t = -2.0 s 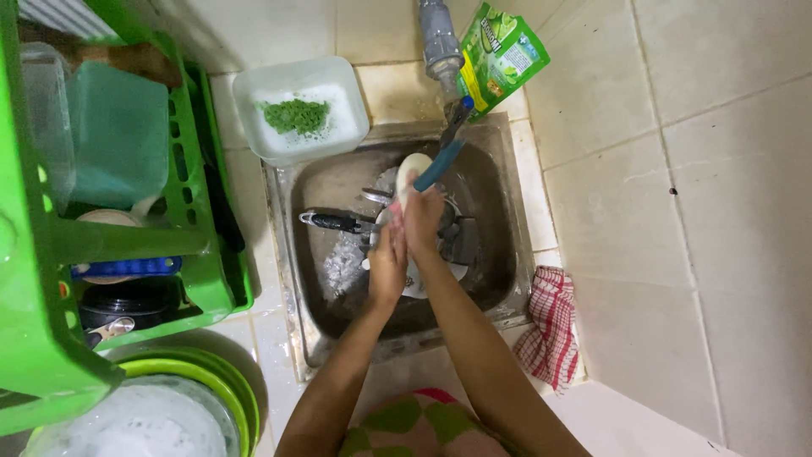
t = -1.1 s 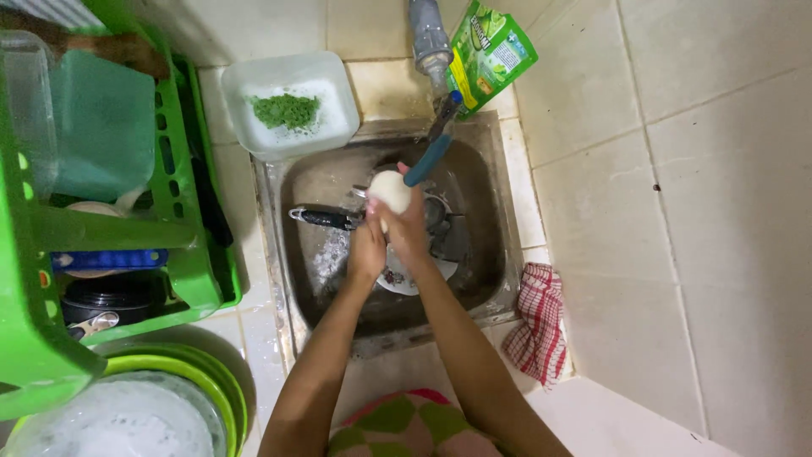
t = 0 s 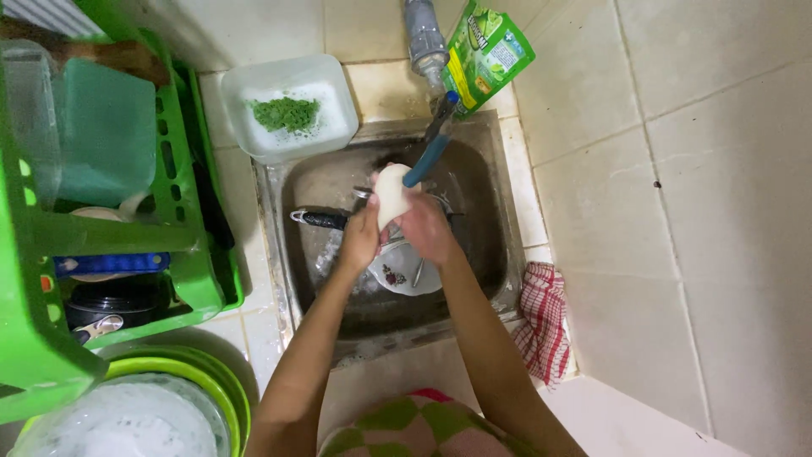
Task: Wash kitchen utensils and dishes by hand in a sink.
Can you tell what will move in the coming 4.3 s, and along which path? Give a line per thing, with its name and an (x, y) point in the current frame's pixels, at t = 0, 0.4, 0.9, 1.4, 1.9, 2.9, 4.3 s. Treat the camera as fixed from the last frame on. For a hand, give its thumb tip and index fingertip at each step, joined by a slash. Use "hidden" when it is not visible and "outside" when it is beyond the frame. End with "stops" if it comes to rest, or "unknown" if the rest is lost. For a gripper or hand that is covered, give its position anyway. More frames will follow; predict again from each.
left hand: (371, 199)/(389, 224) (379, 199)/(398, 221) (380, 215)/(382, 210) (380, 197)/(387, 230) (380, 211)/(385, 206) (381, 218)/(391, 237) (378, 206)/(399, 230)
right hand: (408, 190)/(385, 173) (387, 201)/(412, 170) (380, 187)/(391, 166) (407, 196)/(396, 195) (396, 188)/(396, 175) (391, 182)/(390, 164) (387, 171)/(384, 179)

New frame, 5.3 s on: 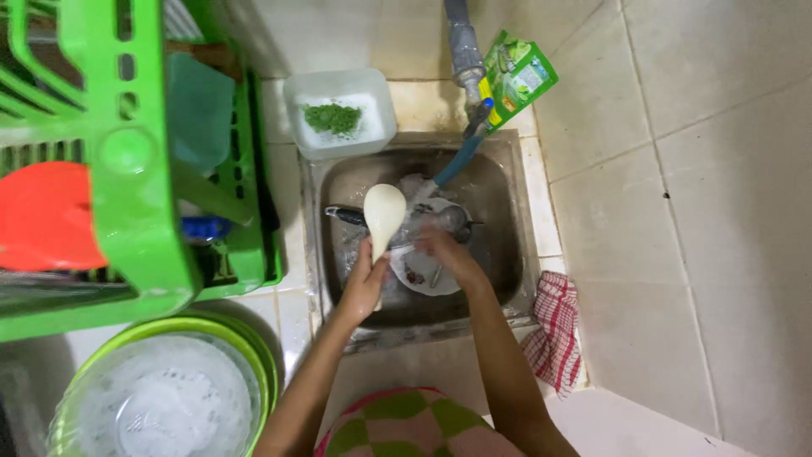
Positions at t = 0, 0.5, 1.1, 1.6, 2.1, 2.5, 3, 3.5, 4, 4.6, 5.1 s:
cream plastic rice paddle: (382, 231) (415, 181) outside (19, 330) (19, 330) (19, 330) (19, 330) (19, 330) (19, 330) hidden hidden
steel ladle: (453, 223) (453, 223) (453, 223) (453, 223) (459, 223) (459, 223) (409, 237) (406, 232) (400, 231) (413, 221) (417, 221)
left hand: (387, 252)/(385, 241) (389, 310)/(375, 282) (355, 367)/(358, 342) (362, 379)/(369, 357) (391, 348)/(390, 333) (379, 293)/(378, 278) (418, 234)/(426, 250) (404, 230)/(421, 244) (398, 240)/(399, 267) (409, 221)/(413, 237) (412, 244)/(413, 222)
right hand: (430, 230)/(419, 229) (404, 194)/(394, 191) outside (430, 246)/(434, 244) (457, 217)/(480, 205) (480, 206)/(480, 199) (409, 204)/(417, 213) (416, 215)/(413, 212) (414, 199)/(404, 194) (419, 202)/(424, 194) (432, 191)/(425, 204)

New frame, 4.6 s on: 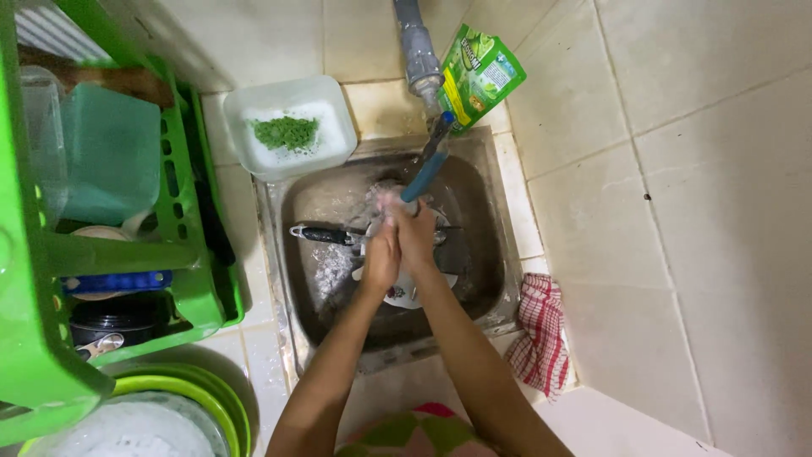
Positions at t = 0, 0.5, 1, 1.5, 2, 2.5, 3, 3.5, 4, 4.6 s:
steel ladle: (390, 222) (393, 221) (388, 237) (407, 228) (419, 230) (418, 232) (411, 224) (417, 228) (411, 216) (382, 219)
left hand: (385, 221)/(393, 235) (391, 245)/(392, 221) (381, 243)/(390, 246) (362, 203)/(371, 194) (380, 199)/(387, 187) (378, 193)/(386, 180) (386, 193)/(396, 195) (392, 196)/(396, 190) (393, 201)/(403, 197) (363, 223)/(364, 217)
right hand: (394, 201)/(400, 192) (407, 188)/(402, 202) (387, 194)/(393, 208) (446, 237)/(435, 233) (454, 246)/(441, 245) (460, 252)/(444, 251) (451, 246)/(434, 240) (456, 253)/(436, 250) (448, 236)/(434, 232) (431, 209)/(425, 206)

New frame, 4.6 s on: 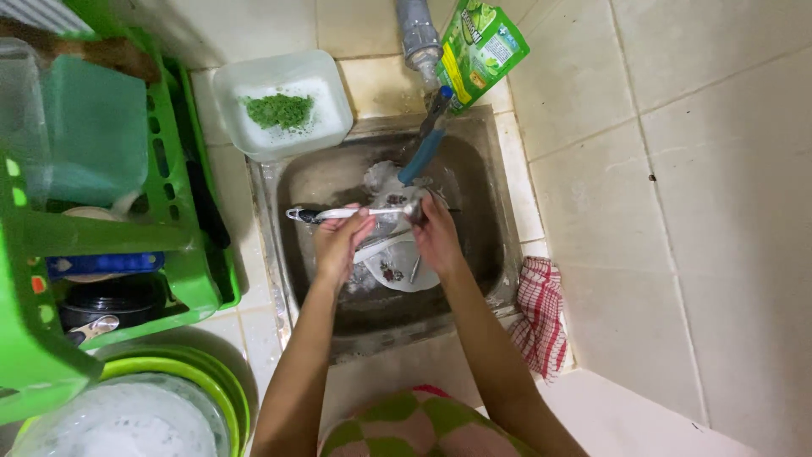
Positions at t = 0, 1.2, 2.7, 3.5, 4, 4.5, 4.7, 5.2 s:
steel ladle: (381, 211) (386, 219) (386, 232) (381, 221) (402, 214) (399, 210) (400, 215) (395, 204)
left hand: (361, 215)/(362, 208) (383, 213)/(396, 219) (372, 206)/(380, 217) (363, 194)/(359, 173) (381, 220)/(376, 196) (354, 199)/(376, 194) (375, 181)/(383, 191) (369, 169)/(385, 183)
right hand: (432, 200)/(425, 197) (389, 184)/(393, 198) (378, 198)/(370, 182) (392, 219)/(375, 226) (418, 228)/(419, 231) (408, 219)/(405, 207) (407, 229)/(403, 216) (404, 214)/(399, 216)

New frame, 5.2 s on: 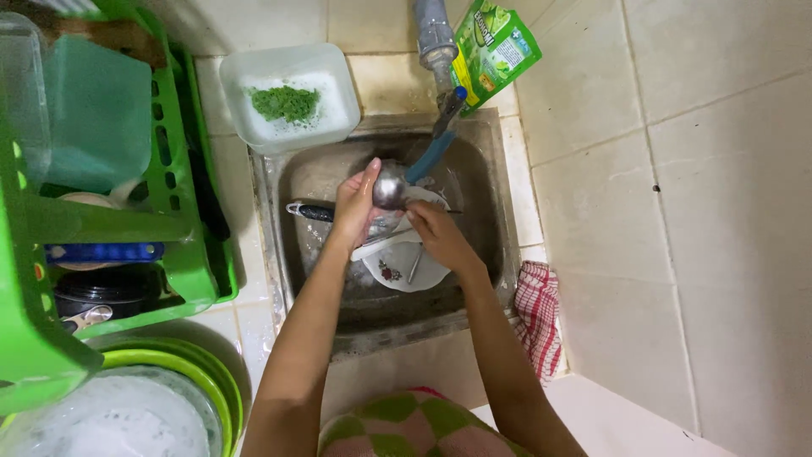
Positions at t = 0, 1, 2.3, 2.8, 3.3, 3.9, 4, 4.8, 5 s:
steel ladle: (400, 199) (367, 206) (398, 201) (397, 200) (374, 204) (400, 203) (401, 201) (399, 204) (400, 212)
left hand: (376, 164)/(391, 178) (341, 207)/(347, 200) (372, 161)/(388, 176) (366, 157)/(380, 178) (341, 197)/(360, 193) (387, 202)/(378, 189) (387, 201)/(382, 209) (384, 198)/(385, 195) (383, 199)/(386, 185)
right hand: (409, 210)/(404, 212) (381, 181)/(387, 194) (405, 205)/(401, 211) (405, 203)/(404, 226) (376, 169)/(384, 188) (419, 221)/(414, 214) (428, 216)/(422, 209) (423, 216)/(418, 209) (421, 221)/(418, 214)

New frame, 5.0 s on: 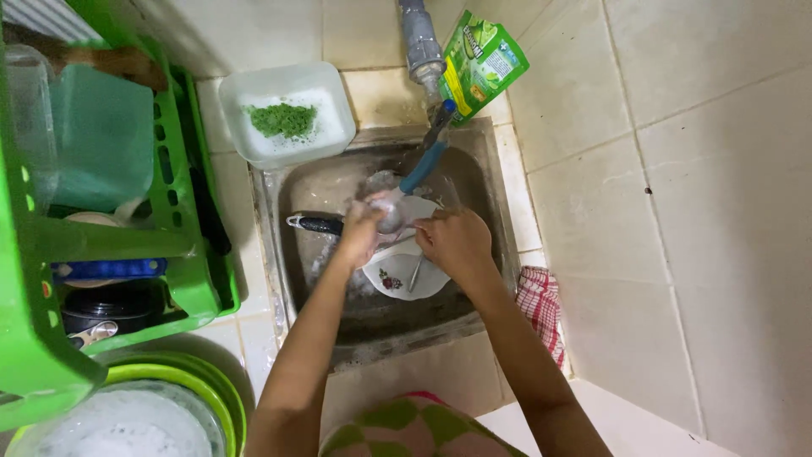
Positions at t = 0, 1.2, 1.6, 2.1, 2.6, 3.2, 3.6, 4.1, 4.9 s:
steel ladle: (401, 221) (380, 207) (375, 228) (380, 217) (387, 215) (388, 232) (374, 250) (399, 251) outside
left hand: (385, 209)/(388, 195) (377, 208)/(351, 189) (370, 211)/(376, 214) (373, 207)/(380, 215) (384, 223)/(394, 242) (384, 260)/(386, 266) (363, 276)/(370, 299) (379, 289)/(404, 297) (252, 412)/(281, 403)
right hand: (421, 229)/(419, 222) (381, 215)/(374, 225) (408, 232)/(415, 230) (377, 200)/(375, 185) (402, 186)/(390, 189) (392, 182)/(385, 194) (404, 233)/(390, 244) (397, 250)/(386, 256) outside

